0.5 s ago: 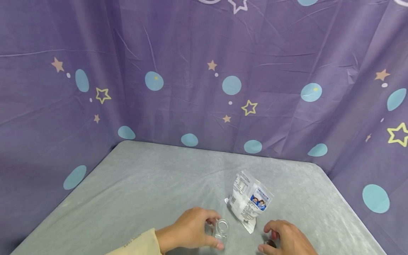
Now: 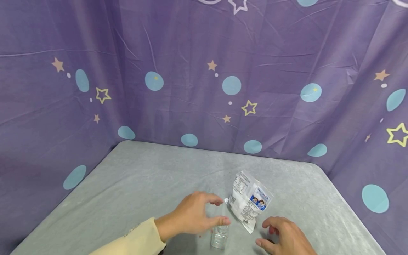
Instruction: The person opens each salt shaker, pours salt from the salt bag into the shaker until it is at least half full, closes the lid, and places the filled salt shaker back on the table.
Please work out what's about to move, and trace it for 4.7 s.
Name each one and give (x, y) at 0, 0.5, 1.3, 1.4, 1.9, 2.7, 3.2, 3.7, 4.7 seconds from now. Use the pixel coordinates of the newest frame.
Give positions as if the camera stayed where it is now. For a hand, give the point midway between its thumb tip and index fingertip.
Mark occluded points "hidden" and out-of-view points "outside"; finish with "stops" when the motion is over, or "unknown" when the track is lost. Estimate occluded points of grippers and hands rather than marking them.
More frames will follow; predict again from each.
left hand: (222, 212) (226, 196) (235, 184) (236, 184) (240, 181) (247, 179) (250, 178) (248, 179) (238, 178)
right hand: (254, 237) (253, 231) (251, 227) (250, 227) (250, 226) (251, 224) (248, 225) (247, 226) (253, 220)

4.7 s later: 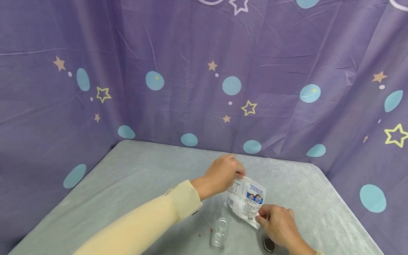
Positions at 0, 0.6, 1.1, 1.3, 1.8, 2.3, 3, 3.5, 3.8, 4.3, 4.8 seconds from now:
white printed salt bag: (246, 200) (246, 199) (246, 199) (248, 198) (251, 200) (253, 203) (255, 209) (255, 211) stops
left hand: (237, 178) (233, 179) (231, 178) (231, 178) (231, 183) (230, 188) (228, 196) (226, 202) (223, 205) (220, 208) (219, 209)
right hand: (252, 220) (258, 215) (263, 213) (266, 211) (271, 206) (275, 208) (279, 209) stops

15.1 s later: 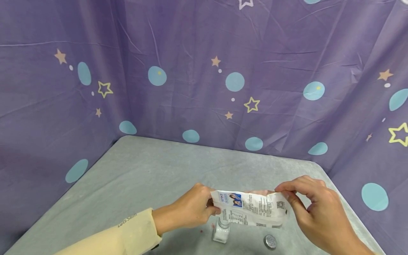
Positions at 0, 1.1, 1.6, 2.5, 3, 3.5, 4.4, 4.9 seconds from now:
right hand: (278, 193) (279, 194) (279, 193) (279, 194) (281, 196) (281, 199) (277, 204) (276, 207)

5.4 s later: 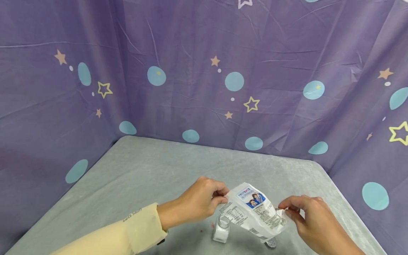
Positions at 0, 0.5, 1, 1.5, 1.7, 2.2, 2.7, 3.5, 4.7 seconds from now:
white printed salt bag: (254, 211) (257, 214) (258, 216) (258, 218) (257, 218) (256, 218) (254, 215) (248, 207) (240, 200)
left hand: (223, 201) (226, 201) (229, 201) (233, 200) (234, 200) (237, 199) (238, 195) (236, 186) (231, 180)
right hand: (278, 212) (281, 217) (281, 223) (280, 227) (279, 228) (276, 230) (269, 226) (257, 217) (249, 213)

